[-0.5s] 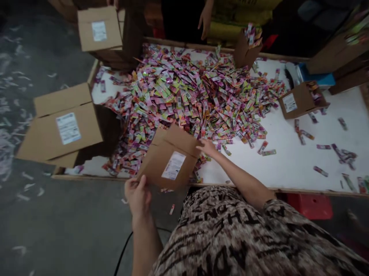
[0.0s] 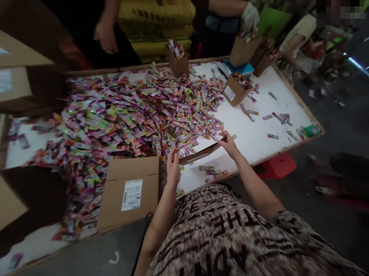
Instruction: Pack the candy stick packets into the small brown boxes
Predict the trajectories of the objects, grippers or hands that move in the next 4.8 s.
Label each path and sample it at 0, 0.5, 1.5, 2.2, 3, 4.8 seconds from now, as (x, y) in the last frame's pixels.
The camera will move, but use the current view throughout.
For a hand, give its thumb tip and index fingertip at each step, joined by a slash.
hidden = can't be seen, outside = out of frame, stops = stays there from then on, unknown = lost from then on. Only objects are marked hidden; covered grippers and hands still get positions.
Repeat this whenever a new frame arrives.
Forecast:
small brown cardboard box: (199, 153) (217, 158) (220, 154) (209, 154) (206, 158) hidden
left hand: (178, 154)/(177, 149) (215, 173)/(211, 168) (215, 165)/(215, 159) (202, 146)/(195, 142) (194, 157)/(197, 150) unknown
right hand: (216, 140)/(220, 130) (221, 147)/(220, 140) (226, 150)/(223, 143) (213, 148)/(214, 142) (213, 153)/(214, 157) (183, 123)/(178, 118)

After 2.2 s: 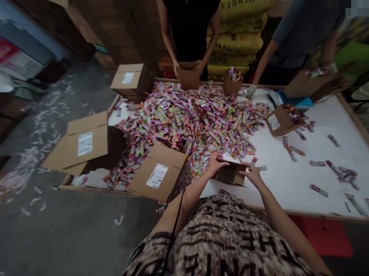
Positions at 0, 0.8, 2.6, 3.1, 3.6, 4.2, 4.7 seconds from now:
small brown cardboard box: (231, 172) (227, 175) hidden hidden (199, 175) (201, 177) (203, 180)
left hand: (228, 161)/(222, 156) (217, 168)/(221, 163) unknown
right hand: (237, 168)/(241, 163) (236, 173)/(235, 177) (217, 133)/(215, 128) (246, 117)/(248, 118) (222, 136)/(218, 132) (209, 133)/(207, 130) (204, 113)/(209, 108)

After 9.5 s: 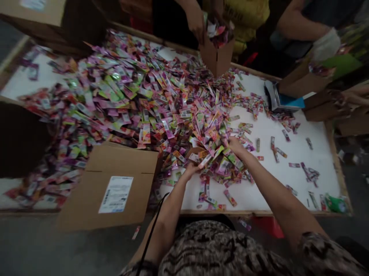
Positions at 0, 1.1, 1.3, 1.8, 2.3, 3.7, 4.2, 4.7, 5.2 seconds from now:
small brown cardboard box: (197, 155) (200, 156) (210, 160) (207, 156) (240, 157) (308, 83) stops
small brown cardboard box: (111, 188) (111, 188) (111, 188) (111, 188) (111, 188) (121, 183) (109, 186) (170, 196) (204, 185)
bunch of candy stick packets: (212, 147) (211, 162) (215, 165) (213, 162) hidden (300, 120) (300, 120) hidden hidden
left hand: (204, 167)/(201, 165) (206, 161)/(206, 159) (207, 166)/(207, 162) (199, 153)/(200, 152) (208, 159)/(205, 162) (92, 217)/(66, 224) unknown
right hand: (220, 145)/(224, 146) (206, 167)/(205, 164) (223, 166)/(221, 158) (196, 175)/(199, 163) (237, 174)/(236, 172) unknown

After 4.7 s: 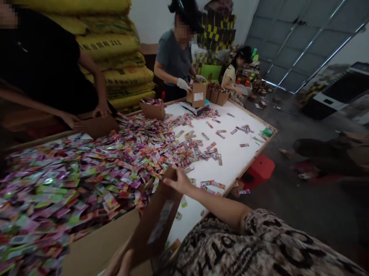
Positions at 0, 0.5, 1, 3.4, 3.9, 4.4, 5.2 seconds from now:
small brown cardboard box: (157, 219) (184, 192) (190, 205) hidden (181, 184) (178, 183) (215, 130)
bunch of candy stick packets: hidden hidden hidden (168, 187) (174, 178) (178, 184) (216, 125)
right hand: (161, 185)/(168, 170) (194, 186)/(194, 178) (195, 202)/(193, 194) (180, 178)/(177, 178) (191, 174)/(183, 169) (181, 188)/(178, 184) (213, 134)/(214, 133)

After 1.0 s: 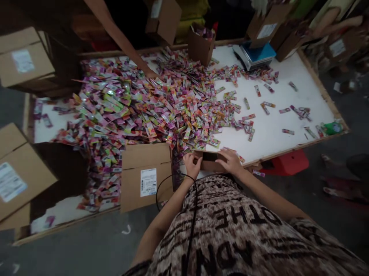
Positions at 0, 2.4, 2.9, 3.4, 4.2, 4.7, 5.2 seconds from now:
small brown cardboard box: (209, 159) hidden (208, 140) (203, 138) (264, 99) (243, 76) (243, 76)
bunch of candy stick packets: hidden (196, 136) (205, 131) (204, 138) (271, 92) hidden hidden
right hand: (217, 159)/(216, 152) (209, 134)/(206, 133) (221, 135)/(215, 127) (206, 143)/(204, 138) (259, 104)/(261, 103) unknown

